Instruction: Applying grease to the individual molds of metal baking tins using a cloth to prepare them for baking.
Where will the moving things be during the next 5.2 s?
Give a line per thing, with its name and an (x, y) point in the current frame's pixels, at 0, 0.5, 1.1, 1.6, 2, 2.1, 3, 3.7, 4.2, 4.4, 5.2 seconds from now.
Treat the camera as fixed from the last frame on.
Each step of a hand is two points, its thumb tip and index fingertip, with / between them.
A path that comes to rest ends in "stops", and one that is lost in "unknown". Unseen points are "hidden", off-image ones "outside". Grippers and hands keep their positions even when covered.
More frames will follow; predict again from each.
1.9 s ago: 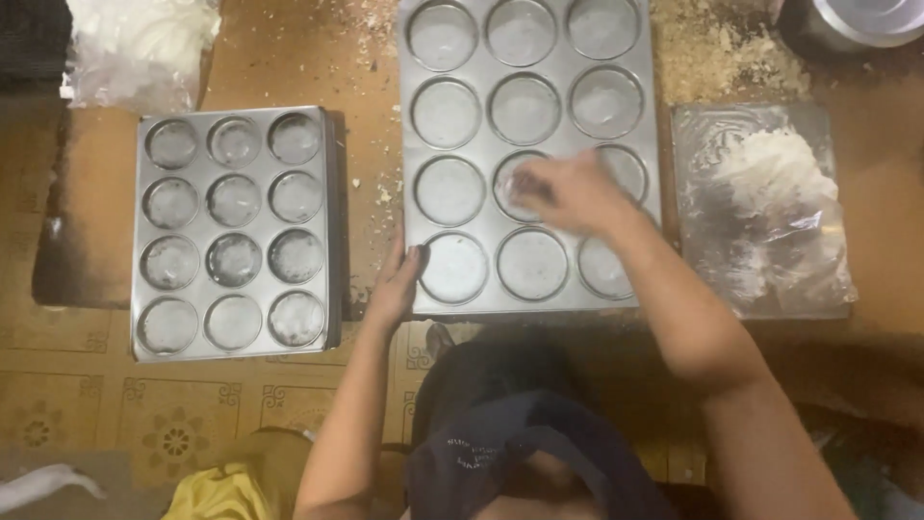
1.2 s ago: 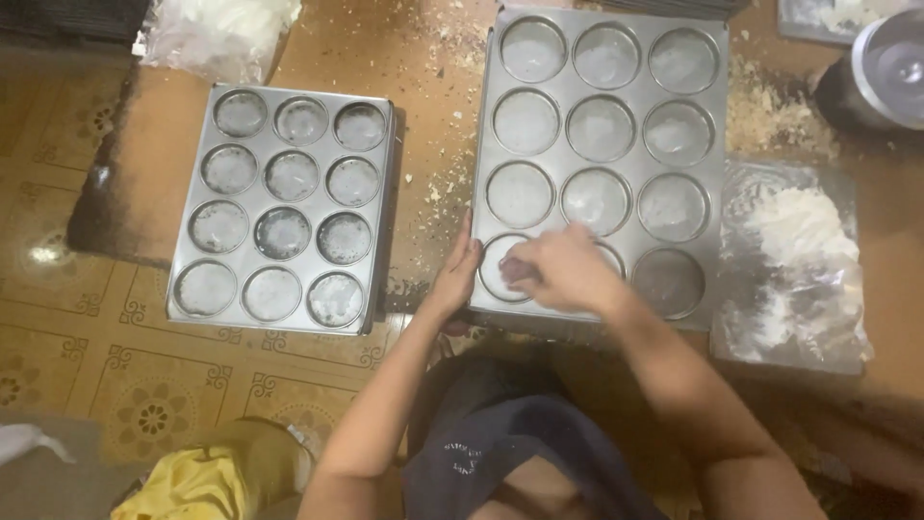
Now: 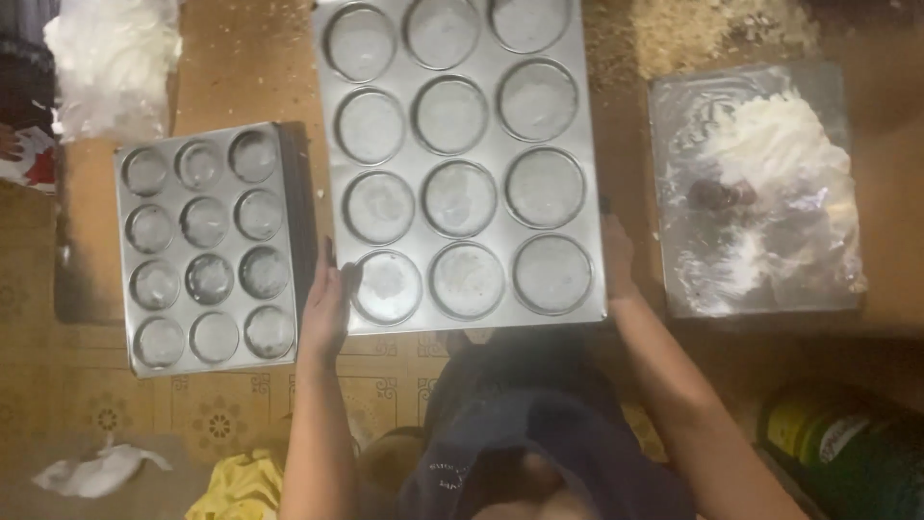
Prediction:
dark gray wiping rag: (605, 211) (502, 195) (385, 203) (462, 230) (512, 236) (512, 240) (419, 231) (477, 121) (471, 82) (502, 131) (456, 64)
left hand: (329, 263)/(319, 234) (349, 192)/(320, 157) (349, 201)/(321, 159) (355, 197)/(322, 157) (357, 194)/(325, 158) (358, 195)/(326, 159) (354, 203)/(322, 161) (357, 190)/(325, 153) (350, 191)/(320, 159) stops
right hand: (590, 232)/(597, 224) (516, 237)/(515, 213) (397, 214)/(408, 201) (469, 225)/(478, 227) (513, 264)/(522, 247) (519, 263)/(528, 249) (428, 245)/(438, 240) (496, 139)/(503, 136) (482, 92)/(495, 105) (505, 145)/(527, 142) (460, 64)/(468, 60)

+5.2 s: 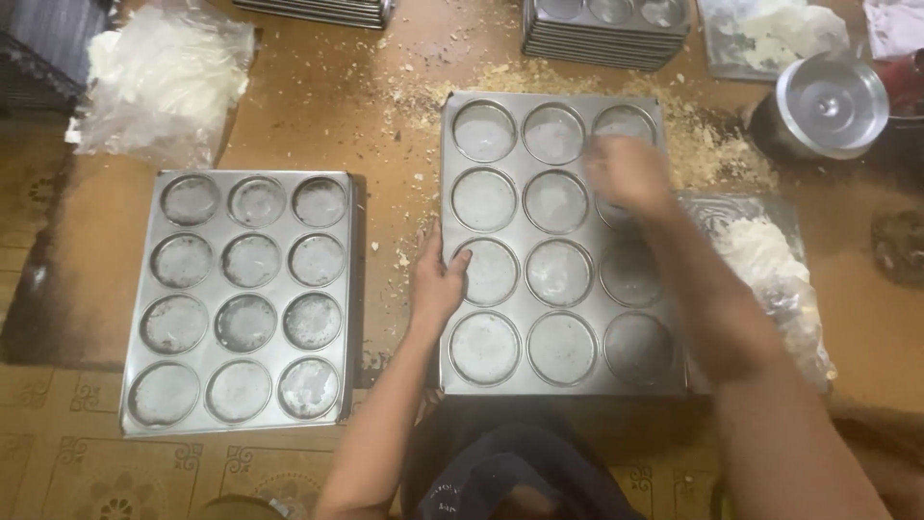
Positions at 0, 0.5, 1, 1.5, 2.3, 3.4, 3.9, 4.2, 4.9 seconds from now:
metal twelve-mold baking tin: (557, 237) (554, 239) (419, 251) (237, 291) stops
dark gray wiping rag: (592, 162) (597, 195) (605, 239) (702, 351) hidden (573, 123) (496, 128) (436, 169) (611, 196)
left hand: (468, 257)/(438, 220) (467, 255)/(437, 225) (312, 274)/(295, 250) (125, 313)/(92, 299) (484, 240)/(445, 209) (472, 249)/(438, 217) stops
right hand: (591, 163)/(592, 160) (494, 95)/(490, 91) (611, 240)/(617, 245) (713, 319)/(704, 327) (615, 146)/(621, 151) (565, 95)/(570, 91) (479, 99)/(481, 95) (444, 184)/(447, 181) (607, 180)/(614, 180)

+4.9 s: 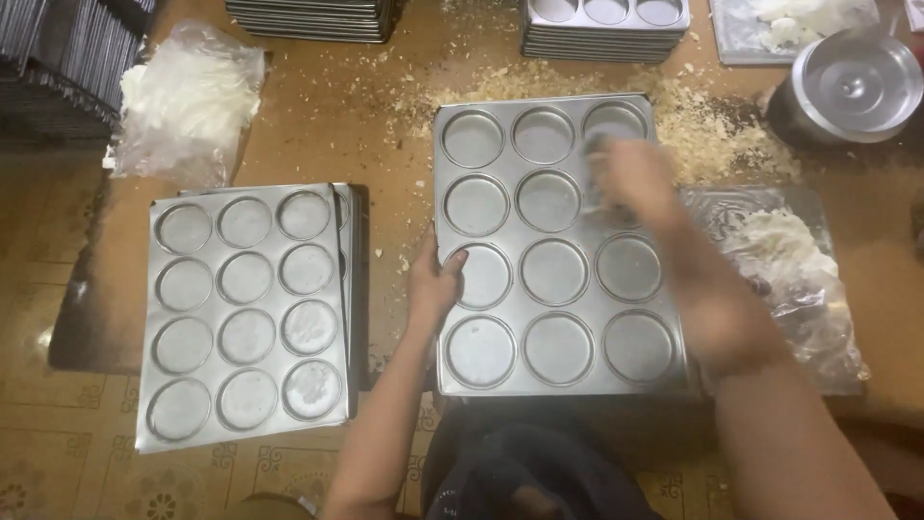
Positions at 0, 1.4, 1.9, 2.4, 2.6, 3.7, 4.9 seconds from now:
dark gray wiping rag: (602, 195) (430, 233) (449, 247) (514, 324) (526, 275) (451, 374) (568, 250)
left hand: (461, 257)/(430, 228) (463, 275)/(427, 233) (471, 295)/(414, 252) (459, 254)/(402, 227) (463, 248)/(428, 215) (462, 261)/(420, 219) (455, 260)/(427, 227)
right hand: (596, 179)/(604, 179) (447, 243)/(445, 238) (424, 209)/(433, 200) (508, 349)/(518, 349) (508, 246)/(513, 249) (434, 391)/(447, 389) (562, 257)/(565, 259)

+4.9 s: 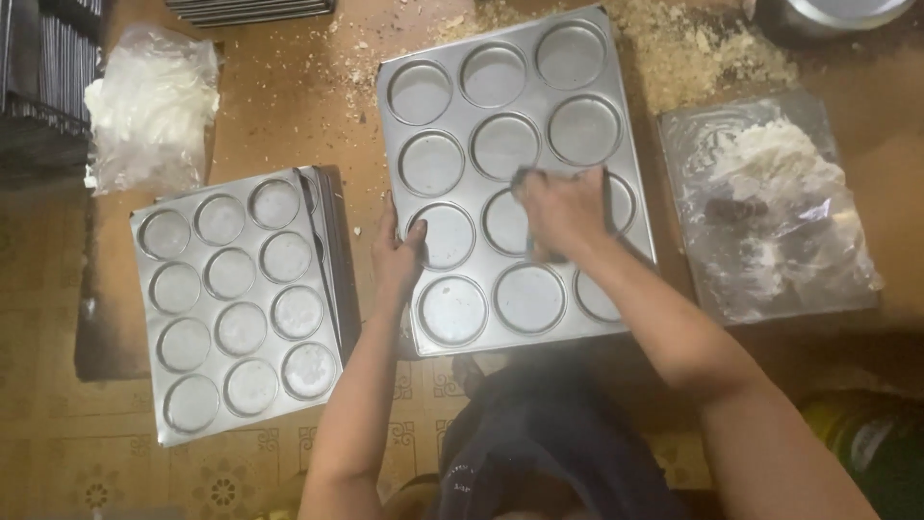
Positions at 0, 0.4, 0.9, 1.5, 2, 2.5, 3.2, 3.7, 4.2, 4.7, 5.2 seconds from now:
metal twelve-mold baking tin: (513, 183) (511, 180) (514, 183) (234, 205) (313, 220) (328, 139) (526, 176) (515, 185) stops
small brown greasing cloth: (733, 211) (733, 211) (733, 211) (733, 211) (733, 211) (731, 194) (717, 233) (612, 210) (582, 130) (567, 27) (452, 47)
dark gray wiping rag: (525, 191) (582, 283) (561, 171) (679, 261) (657, 260) (640, 259) stops
left hand: (419, 221)/(387, 192) (417, 221)/(387, 194) (420, 221)/(389, 195) (141, 194)/(92, 152) (261, 225)/(238, 205) (261, 272)/(217, 243) (441, 205)/(402, 180) (426, 219)/(393, 188) (425, 219)/(390, 189) (423, 222)/(388, 193) (416, 227)/(385, 197)
right hand: (523, 200)/(528, 201) (575, 298)/(586, 305) (554, 142)/(561, 138) (684, 209)/(691, 213) (616, 247)/(624, 233) (726, 206)/(735, 189) (699, 243)/(702, 218) (602, 238)/(598, 214) (577, 146)/(573, 125) (565, 48)/(563, 26) (444, 67)/(439, 49)

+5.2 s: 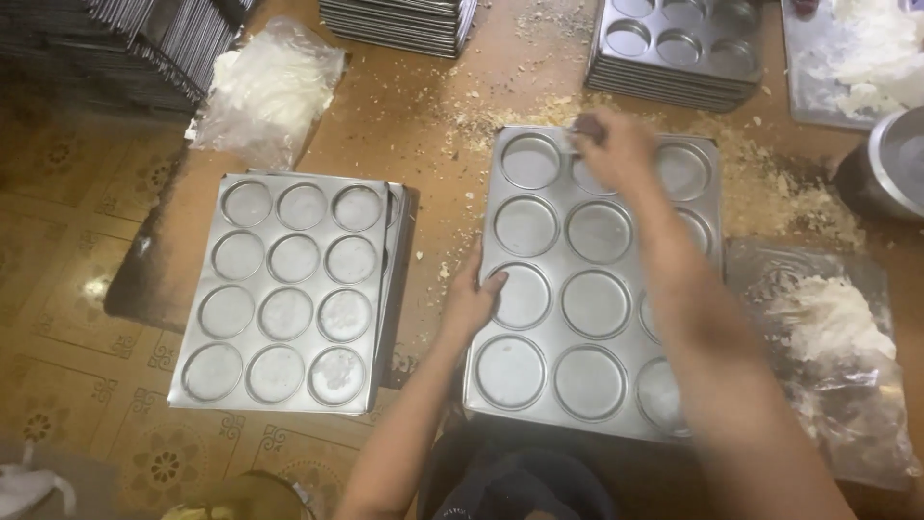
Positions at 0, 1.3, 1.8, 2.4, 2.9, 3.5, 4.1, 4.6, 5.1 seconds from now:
metal twelve-mold baking tin: (598, 267) (598, 267) (598, 267) (598, 267) (598, 267) (586, 265) (296, 273) (324, 272) (309, 287)
small brown greasing cloth: (586, 130) (829, 319) (750, 264) (517, 290) (567, 391) (614, 231) (706, 359) (719, 366) (868, 395)
left hand: (502, 274)/(479, 237) (554, 341)/(512, 301) (505, 334)/(479, 312) (478, 339)/(473, 308) (480, 337)/(473, 309) (490, 269)/(474, 265) (190, 284)/(173, 274) (226, 276)/(225, 274) (360, 261)/(317, 240)
right hand: (572, 143)/(572, 127) (814, 314)/(813, 308) (730, 281)/(732, 262) (522, 289)/(520, 275) (566, 409)/(558, 384) (597, 255)/(603, 238) (693, 362)/(700, 347) (701, 378)/(707, 357) (856, 387)/(873, 389)

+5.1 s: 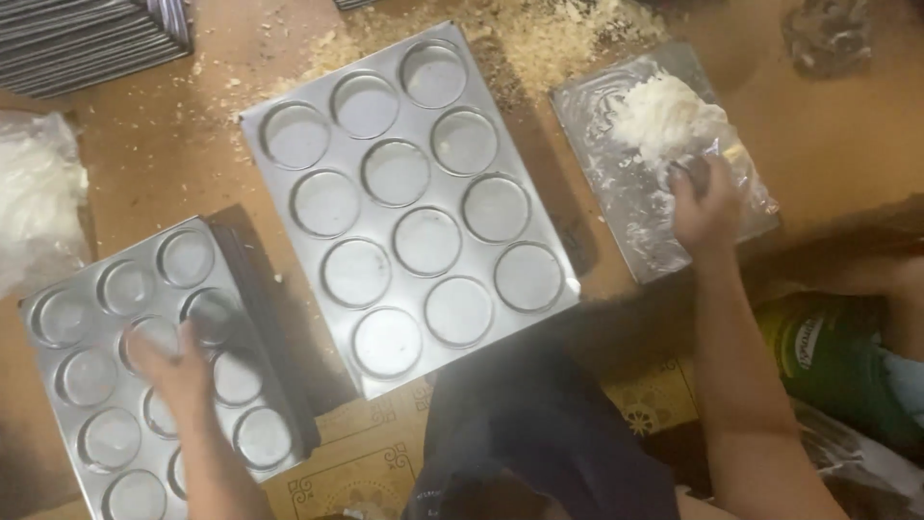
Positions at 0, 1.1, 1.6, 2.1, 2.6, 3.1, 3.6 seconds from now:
small brown greasing cloth: (693, 173) (614, 175) stops
dark gray wiping rag: (575, 248) (478, 230) (512, 234) (532, 223) (456, 262) (437, 270) (357, 301)
left hand: (185, 328)/(127, 335) (334, 253)/(292, 236) (333, 255)/(286, 240) (339, 254)/(286, 245) (335, 254)/(287, 245) (329, 257)/(285, 246) (327, 259)/(286, 242)
right hand: (675, 175)/(690, 168) (490, 239)/(492, 232) (523, 249)/(526, 242) (537, 244)/(542, 244) (465, 270)/(472, 270) (445, 273)/(454, 279) (370, 300)/(377, 304)

